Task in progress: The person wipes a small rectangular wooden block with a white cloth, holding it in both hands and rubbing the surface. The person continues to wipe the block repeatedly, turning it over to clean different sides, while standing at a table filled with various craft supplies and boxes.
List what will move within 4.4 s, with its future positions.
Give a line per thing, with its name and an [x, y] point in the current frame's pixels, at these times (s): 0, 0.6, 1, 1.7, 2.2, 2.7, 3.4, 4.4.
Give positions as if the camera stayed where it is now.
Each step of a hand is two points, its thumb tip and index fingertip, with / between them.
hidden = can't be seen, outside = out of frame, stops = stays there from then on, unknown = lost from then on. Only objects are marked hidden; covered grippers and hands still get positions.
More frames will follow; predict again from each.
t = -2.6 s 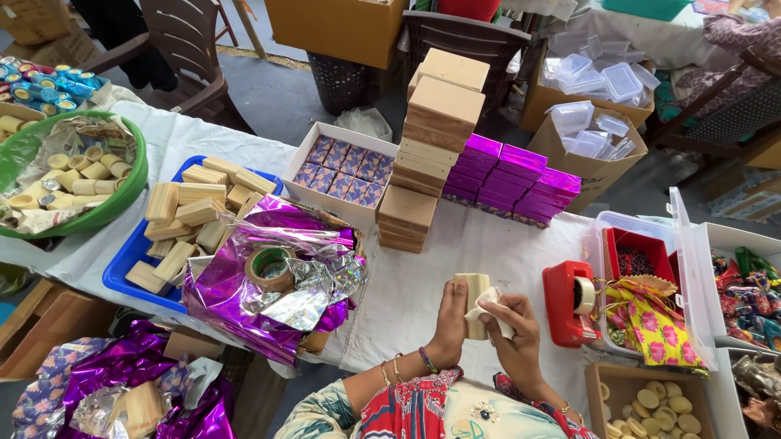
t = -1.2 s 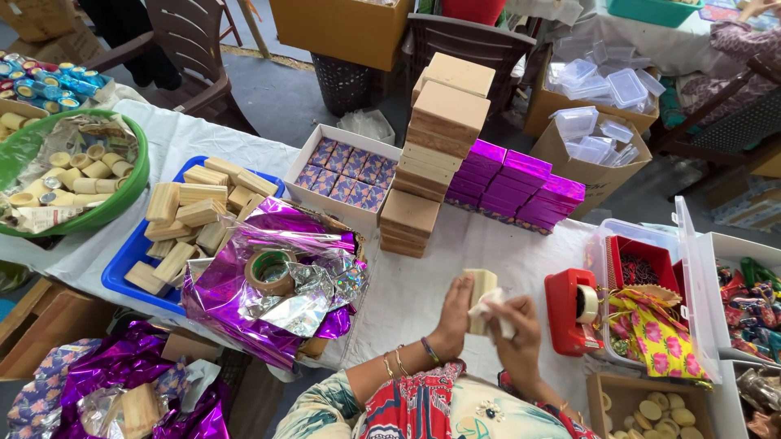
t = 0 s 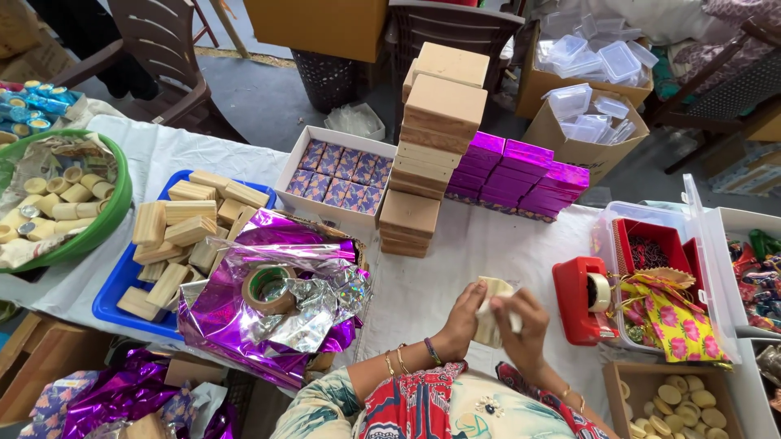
small rectangular wooden block: [492, 311] [489, 310] [486, 307] [484, 308] [484, 303] [487, 310] [493, 318] [506, 328]
small white cloth: [508, 310] [503, 312] [498, 330] [500, 308] [497, 318] [503, 309] [513, 332] [536, 299]
left hand: [480, 281]/[495, 286] [475, 282]/[492, 286] [473, 280]/[490, 285] [459, 276]/[488, 287] [458, 275]/[487, 283] [463, 279]/[491, 292] [473, 283]/[505, 298] [489, 292]/[518, 306]
right hand: [494, 303]/[494, 298] [488, 305]/[488, 299] [485, 311]/[484, 306] [482, 296]/[485, 293] [481, 307]/[480, 303] [488, 299]/[488, 295] [497, 312]/[496, 307] [516, 289]/[516, 288]

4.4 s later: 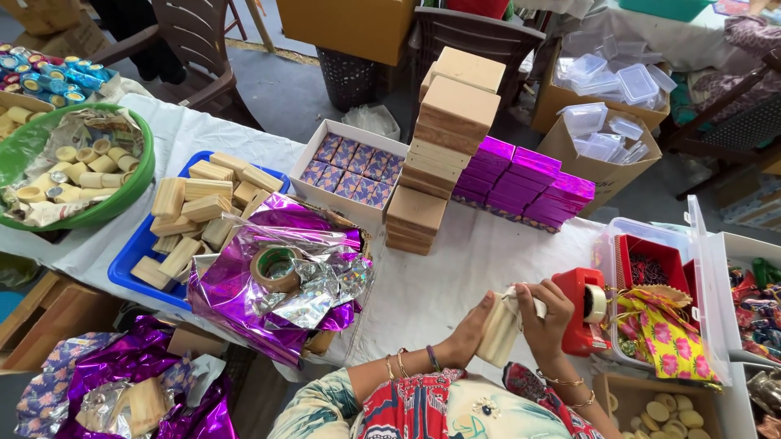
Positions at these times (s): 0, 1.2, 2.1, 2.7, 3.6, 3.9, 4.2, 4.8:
small rectangular wooden block: [500, 330] [484, 324] [492, 336] [484, 317] [484, 316] [483, 319] [488, 325] [480, 315]
small white cloth: [531, 302] [506, 314] [519, 309] [489, 351] [483, 339] [495, 335] [514, 302] [483, 337]
left hand: [486, 293]/[513, 310] [462, 289]/[497, 306] [483, 302]/[504, 313] [471, 290]/[493, 297] [464, 285]/[495, 301] [464, 283]/[495, 301] [470, 287]/[501, 304] [458, 280]/[491, 298]
right hand: [513, 291]/[512, 291] [485, 304]/[485, 301] [502, 300]/[503, 295] [475, 332]/[477, 324] [471, 334]/[473, 327] [477, 317]/[478, 311] [493, 295]/[494, 290] [469, 323]/[471, 320]

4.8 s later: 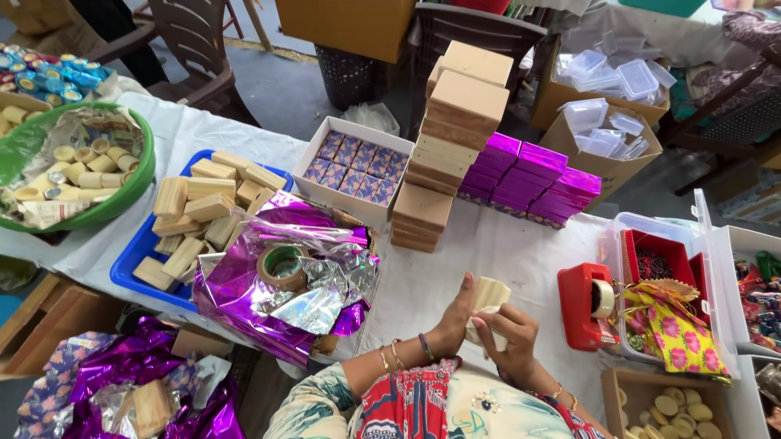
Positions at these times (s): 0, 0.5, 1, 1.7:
small white cloth: [493, 329] [494, 337] [502, 317] [523, 284]
left hand: [465, 274]/[498, 291] [470, 274]/[500, 294] [469, 273]/[499, 292] [512, 310]/[510, 307]
right hand: [479, 316]/[481, 313] [481, 316]/[484, 312] [481, 306]/[482, 299] [523, 269]/[508, 275]

